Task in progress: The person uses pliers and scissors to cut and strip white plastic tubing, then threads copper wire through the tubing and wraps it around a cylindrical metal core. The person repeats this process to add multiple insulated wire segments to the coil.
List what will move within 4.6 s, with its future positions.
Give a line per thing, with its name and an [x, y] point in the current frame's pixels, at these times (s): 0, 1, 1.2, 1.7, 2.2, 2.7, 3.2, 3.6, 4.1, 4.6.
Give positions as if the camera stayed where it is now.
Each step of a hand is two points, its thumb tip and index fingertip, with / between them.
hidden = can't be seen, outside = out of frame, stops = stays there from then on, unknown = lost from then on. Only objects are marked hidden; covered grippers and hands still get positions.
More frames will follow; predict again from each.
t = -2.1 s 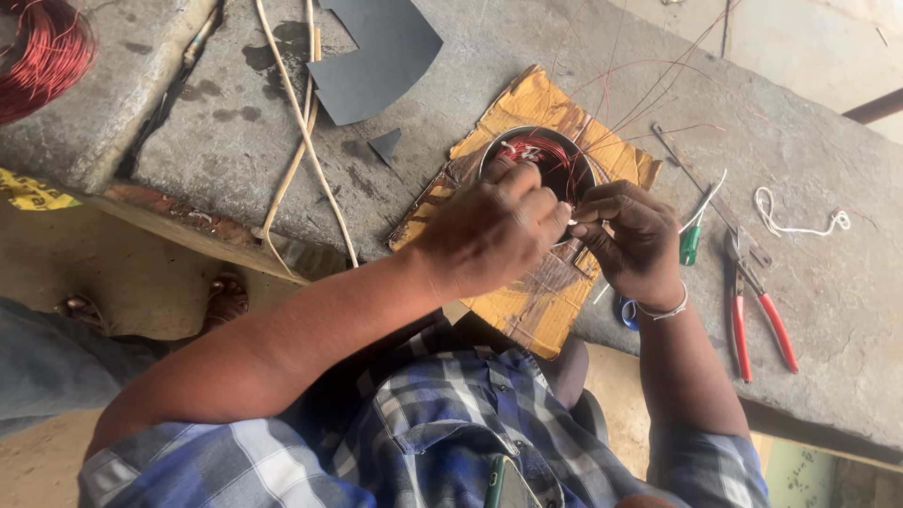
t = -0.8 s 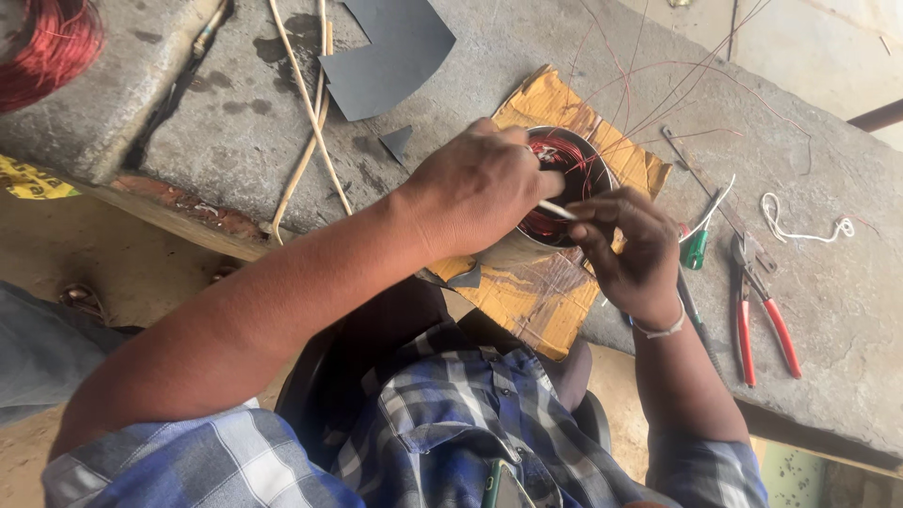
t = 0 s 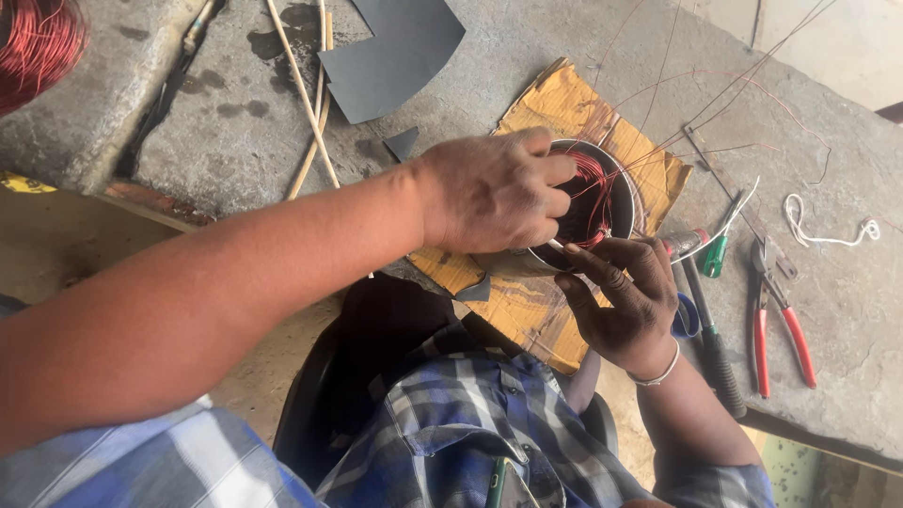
short white tubing piece: [556, 246] [547, 240] [540, 227] [539, 236] [540, 255] stops
smartphone in green case: [508, 487] [508, 487] [508, 487] [508, 487] outside [435, 290] [428, 278] [424, 286] [409, 291] [403, 416]
left hand: [536, 223]/[506, 225] [521, 230]/[538, 215] [521, 216]/[523, 197] [516, 210]/[502, 207] [531, 294]/[540, 253] [354, 271]/[465, 254] [350, 249]/[435, 236] [346, 248]/[435, 233] [342, 248]/[428, 236] [370, 483]/[405, 435]
right hand: [556, 276]/[572, 245] [547, 271]/[566, 242] [545, 251]/[562, 228] [543, 250]/[556, 232] outside [505, 331]/[466, 298] [446, 365]/[440, 302] [473, 342]/[442, 307] [467, 318]/[427, 302] [487, 420]/[408, 405]

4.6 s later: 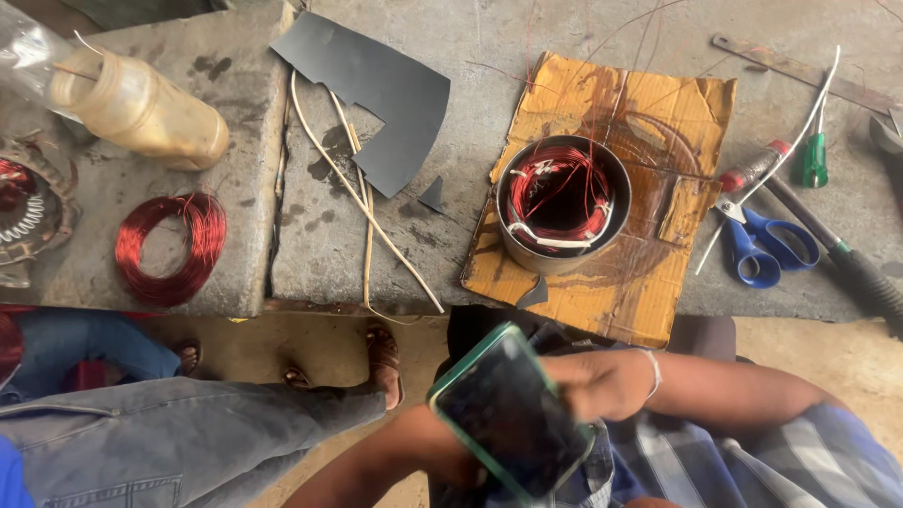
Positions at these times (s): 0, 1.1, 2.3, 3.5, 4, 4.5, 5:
smartphone in green case: [511, 412] [533, 351] stops
left hand: [506, 476]/[528, 430] [535, 182]/[526, 185] [495, 100]/[494, 92] [520, 145]/[544, 136] [556, 150]/[574, 127] [525, 103]/[516, 81] [554, 89]/[551, 91]
right hand: [571, 397]/[505, 401] [681, 175]/[657, 176] [680, 167]/[669, 158] [551, 201]/[552, 147] [655, 100]/[650, 88] [597, 198]/[592, 159] [589, 249]/[578, 223]

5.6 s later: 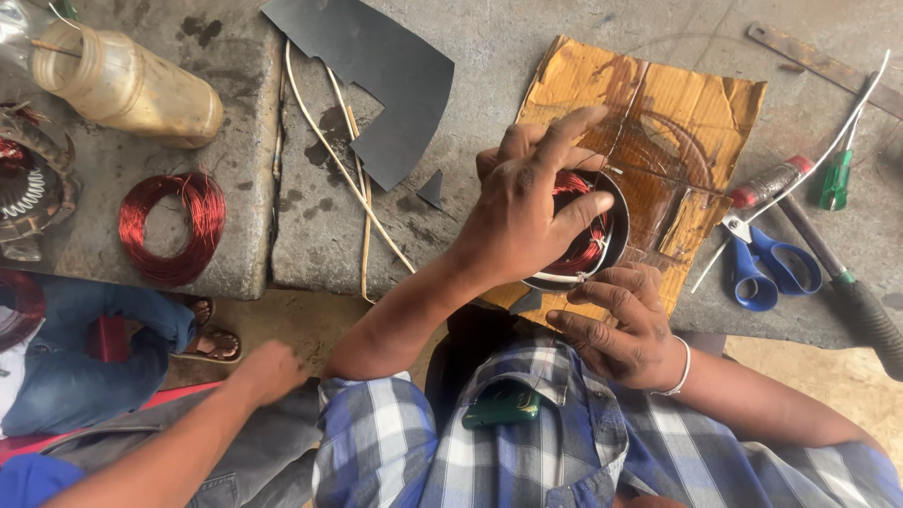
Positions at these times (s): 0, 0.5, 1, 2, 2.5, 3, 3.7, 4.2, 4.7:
long white tubing: [810, 172] [810, 172] [810, 172] [810, 172] [823, 181] [798, 221] [629, 208] [609, 273] [540, 312]
left hand: [609, 204]/[596, 111] [542, 166]/[560, 120] [536, 170]/[559, 160] [309, 263]/[300, 243] [250, 287]/[247, 284] [413, 332]/[402, 328] [512, 189]/[547, 185] [502, 201]/[534, 192] [486, 215]/[516, 207]
right hand: [563, 326]/[554, 314] [571, 331]/[571, 317] [582, 332]/[587, 317] [845, 145]/[829, 141] [777, 234]/[736, 214] [832, 252]/[831, 242] [645, 223]/[639, 216] [610, 296]/[617, 286] [542, 340]/[545, 328]

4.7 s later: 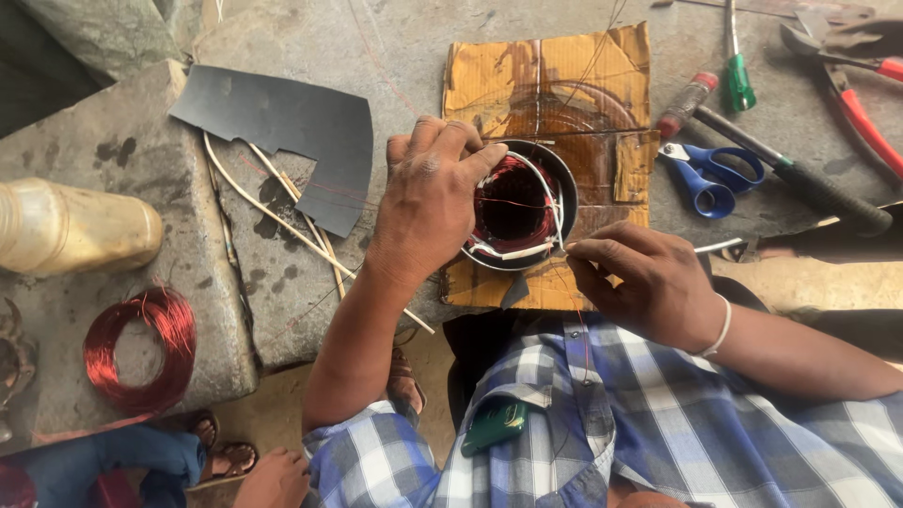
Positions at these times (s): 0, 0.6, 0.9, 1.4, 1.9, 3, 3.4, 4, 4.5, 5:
long white tubing: [562, 240] [820, 183] [890, 179] [844, 186] [807, 196] [708, 127] [675, 120] [718, 138] [720, 128] [757, 111]
blue-handled scissors: [701, 169] [701, 169] [701, 169] [701, 169] [701, 169] [701, 169] [715, 164] [762, 257] [707, 227] [735, 264]
left hand: [475, 167]/[501, 149] [675, 207]/[663, 192] [799, 195]/[792, 192] [786, 180]/[773, 141] [745, 193]/[742, 164] [693, 181]/[696, 177] [664, 179]/[668, 172] [679, 182]/[677, 177] [682, 184]/[679, 179] [640, 167]/[645, 160]
right hand: [574, 268]/[574, 251] [721, 221]/[733, 204] [798, 219]/[807, 203] [806, 223]/[807, 215] [814, 224]/[807, 220] outside [747, 196]/[766, 163] [791, 284]/[756, 262] [748, 249]/[740, 261] [832, 271]/[737, 299]

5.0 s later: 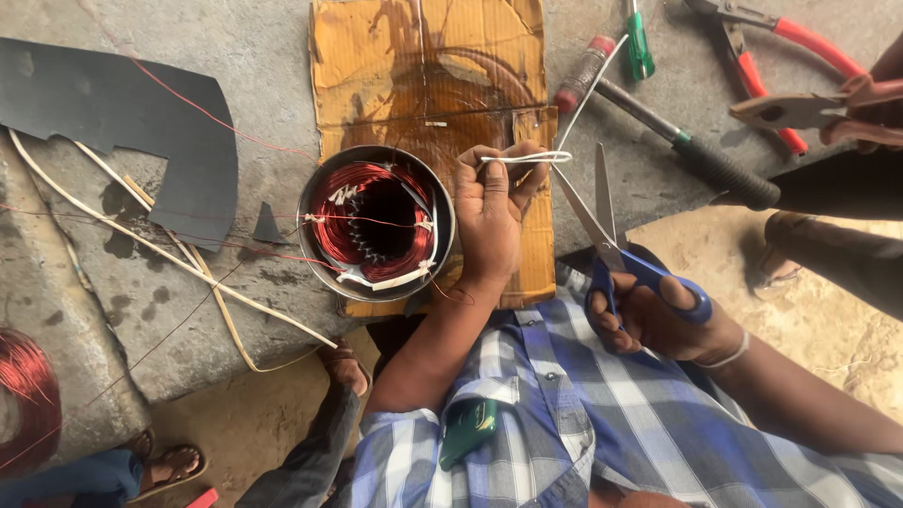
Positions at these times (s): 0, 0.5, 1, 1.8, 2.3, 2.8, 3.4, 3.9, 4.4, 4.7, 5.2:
blue-handled scissors: [614, 254] [623, 231] [566, 168] [581, 203] stops
pliers with faded pink-red handles: [832, 110] [832, 110] [832, 110] [543, 206] hidden hidden hidden hidden hidden hidden hidden
folded white tubing pieces: [528, 158] [551, 206] [549, 260] [525, 288] [416, 367] [469, 347] [297, 283] outside outside outside outside
left hand: [496, 165]/[500, 157] [542, 210]/[551, 206] [539, 249]/[543, 241] [524, 303]/[537, 285] [423, 366]/[431, 360] [436, 379]/[431, 361] [365, 348]/[370, 304] outside outside outside [168, 338]/[144, 285]
right hand: [682, 282]/[603, 306] [702, 251]/[612, 286] [594, 227]/[606, 193] [583, 158]/[585, 118] [495, 300]/[470, 295] [751, 213]/[729, 214] [491, 296]/[466, 268] [234, 376]/[229, 322] [148, 343]/[162, 292] [155, 362]/[174, 318] [217, 390]/[258, 276]

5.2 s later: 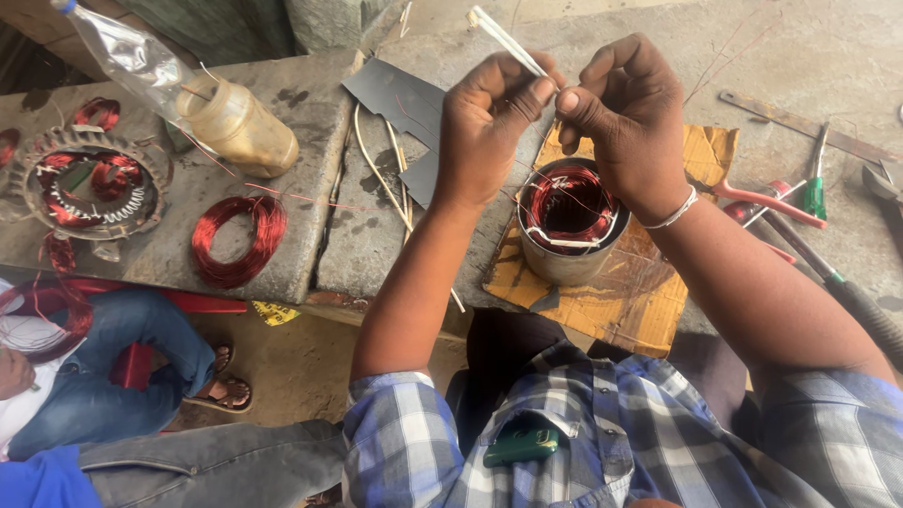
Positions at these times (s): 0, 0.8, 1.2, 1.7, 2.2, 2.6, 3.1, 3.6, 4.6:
folded white tubing pieces: [514, 47] [571, 113] [589, 229] [599, 222] [604, 221] [558, 198] [514, 69] outside outside
left hand: [545, 85]/[548, 67] [586, 143]/[587, 132] [596, 217]/[600, 202] [595, 227]/[595, 217] [597, 225]/[599, 215] [561, 191]/[566, 181] [500, 121]/[503, 114] outside outside
right hand: [563, 94]/[588, 75] [581, 194]/[569, 159] [614, 151]/[610, 136] [625, 201]/[610, 192] [640, 178]/[625, 165] [661, 160]/[640, 145] [538, 97]/[536, 89] outside outside

